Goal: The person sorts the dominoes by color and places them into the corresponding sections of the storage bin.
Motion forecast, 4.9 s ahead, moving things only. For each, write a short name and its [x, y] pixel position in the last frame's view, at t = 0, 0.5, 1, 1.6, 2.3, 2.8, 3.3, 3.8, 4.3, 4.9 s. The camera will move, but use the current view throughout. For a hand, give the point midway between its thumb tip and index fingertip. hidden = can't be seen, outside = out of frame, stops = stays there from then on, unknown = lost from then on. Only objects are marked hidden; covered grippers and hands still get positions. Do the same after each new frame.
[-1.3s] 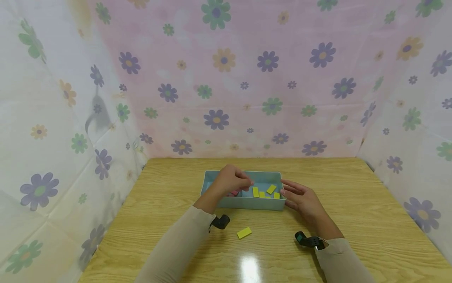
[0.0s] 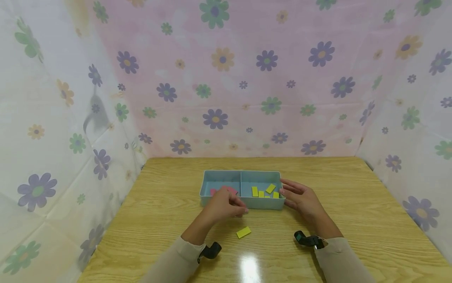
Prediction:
yellow domino: [244, 233] [244, 233] [244, 233] [244, 231] [244, 231] [243, 232] [243, 232] [246, 225] [248, 217] [255, 210]
left hand: [252, 212] [249, 222] [250, 228] [250, 233] [249, 234] [248, 234] [248, 233] [251, 225] [255, 217] [260, 210]

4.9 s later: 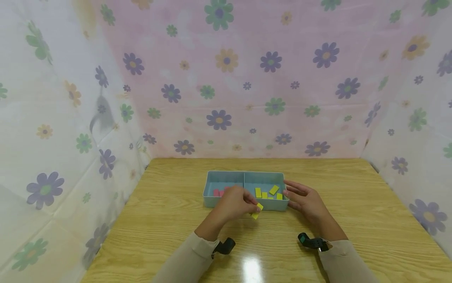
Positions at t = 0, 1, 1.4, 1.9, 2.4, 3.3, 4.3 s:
yellow domino: [258, 211] [263, 190] [263, 185] [264, 179] [265, 177] [265, 177] [260, 188]
left hand: [263, 211] [269, 189] [268, 183] [269, 177] stops

